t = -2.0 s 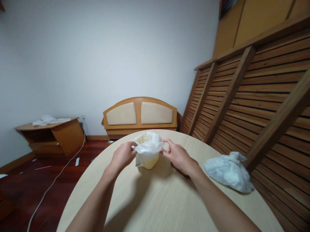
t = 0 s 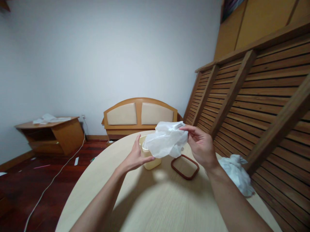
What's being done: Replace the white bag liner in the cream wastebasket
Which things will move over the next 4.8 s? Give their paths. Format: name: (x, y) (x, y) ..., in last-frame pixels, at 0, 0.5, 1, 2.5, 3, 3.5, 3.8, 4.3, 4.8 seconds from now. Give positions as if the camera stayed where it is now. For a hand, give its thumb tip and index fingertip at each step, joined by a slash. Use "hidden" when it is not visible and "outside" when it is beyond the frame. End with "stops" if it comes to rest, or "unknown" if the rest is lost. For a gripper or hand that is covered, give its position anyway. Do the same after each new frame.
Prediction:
empty white plastic bag: (166, 140) (186, 144) (170, 133) (152, 158) (149, 178) (173, 155) (173, 167) (139, 156) (134, 171)
white plastic bag with crumpled paper: (237, 174) (237, 174) (237, 174) (237, 174) (237, 174) (237, 174) (237, 174) (237, 174) (220, 173)
cream wastebasket: (151, 159) (155, 149) stops
left hand: (153, 156)/(141, 134) (154, 153)/(152, 135) (129, 136)/(133, 134) (115, 136)/(115, 132) (143, 147)/(139, 147) (114, 132)/(123, 122) (168, 167)/(160, 136) (136, 150)/(137, 137) (139, 156)/(132, 139)

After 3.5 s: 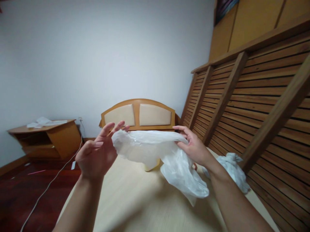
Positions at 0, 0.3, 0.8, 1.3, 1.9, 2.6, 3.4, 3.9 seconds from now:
empty white plastic bag: (167, 155) (168, 167) (136, 157) (131, 172) (111, 167) stops
white plastic bag with crumpled paper: (232, 171) (232, 171) (232, 171) (216, 171) (199, 168) (161, 177) (160, 177) (155, 184)
left hand: (109, 134)/(119, 124) (164, 167)/(156, 137) (133, 151)/(134, 138) (136, 157)/(129, 140) (159, 155)/(155, 144) (159, 156)/(156, 155) (155, 149)/(155, 153) (153, 145)/(147, 153)
right hand: (176, 143)/(171, 128) (166, 141)/(165, 129) (180, 138)/(179, 132) (217, 151)/(213, 147) (189, 137)/(183, 129) (163, 149)/(161, 137) (165, 157)/(159, 151) (159, 161)/(160, 153)

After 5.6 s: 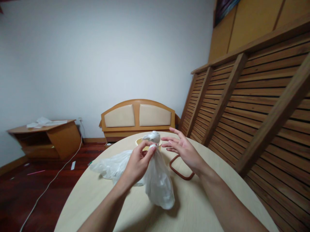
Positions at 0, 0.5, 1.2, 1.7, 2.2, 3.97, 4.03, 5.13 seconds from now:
white plastic bag with crumpled paper: (158, 177) (161, 189) (163, 182) (160, 182) (158, 183) (160, 194) (160, 194) (179, 136)
cream wastebasket: (144, 144) (144, 144) (144, 144) (144, 144) (144, 144) (144, 144) (144, 144) (168, 175)
left hand: (157, 146)/(155, 148) (157, 151)/(154, 139) (155, 147)/(146, 143) (155, 148)/(146, 130) (157, 149)/(157, 139) (160, 166)/(162, 163) (162, 166)/(163, 166) (163, 174)/(162, 167)
right hand: (166, 140)/(167, 130) (157, 160)/(154, 155) (164, 144)/(160, 138) (166, 140)/(163, 139) (176, 136)/(173, 132) (163, 175)/(157, 158) (162, 171)/(160, 163) (211, 122)/(207, 117)

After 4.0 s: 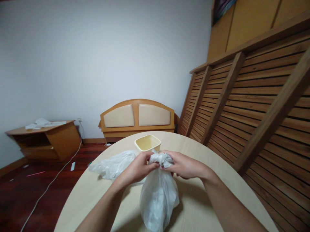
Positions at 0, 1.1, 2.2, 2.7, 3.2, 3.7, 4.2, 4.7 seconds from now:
white plastic bag with crumpled paper: (159, 193) (178, 135) (167, 151) (164, 151) (167, 158) (170, 162) (166, 153) (169, 144)
cream wastebasket: (148, 144) (166, 174) (166, 183) stops
left hand: (160, 165)/(161, 165) (162, 173)/(160, 167) (157, 153)/(157, 144) (168, 168)/(164, 146) (168, 168)/(166, 150) (165, 164)/(166, 149) (158, 155)/(159, 147) (143, 141)/(140, 146)
right hand: (161, 170)/(158, 163) (209, 121)/(204, 116) (175, 161)/(168, 144) (173, 158)/(166, 148) (174, 158)/(166, 152) (174, 166)/(169, 166) (170, 158)/(163, 143) (205, 122)/(204, 116)

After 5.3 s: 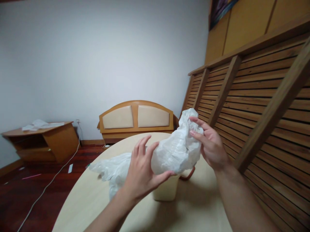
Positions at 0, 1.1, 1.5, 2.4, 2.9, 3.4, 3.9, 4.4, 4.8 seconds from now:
white plastic bag with crumpled paper: (174, 151) (164, 157) (160, 154) (161, 182) (168, 177) (166, 178) (168, 177) (164, 177) (164, 183)
left hand: (170, 169)/(159, 143) (132, 138)/(132, 132) (145, 146)/(145, 139) (137, 141)/(136, 136) (141, 154)/(143, 147) (149, 154)/(149, 153) (142, 154)/(143, 146) (144, 144)/(144, 146) (147, 150)/(148, 147)
right hand: (189, 130)/(189, 119) (201, 127)/(204, 122) (177, 142)/(176, 130) (171, 187)/(172, 188) (182, 144)/(178, 139) (173, 160)/(171, 151) (182, 146)/(179, 143) (174, 144)/(173, 144) (164, 149)/(162, 153)

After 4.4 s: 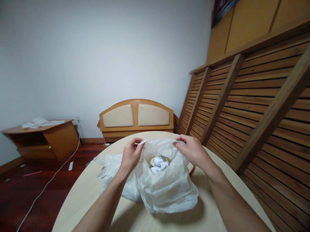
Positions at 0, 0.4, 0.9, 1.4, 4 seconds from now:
white plastic bag with crumpled paper: (165, 176) (165, 181) (166, 185) (168, 189) (170, 192)
left hand: (144, 143)/(144, 144) (148, 148)/(148, 145) (156, 157)/(157, 162) (155, 154)/(155, 157) (167, 201)/(143, 161)
right hand: (175, 143)/(174, 143) (165, 147)/(163, 152) (170, 150)/(171, 155) (165, 150)/(166, 155) (184, 178)/(179, 171)

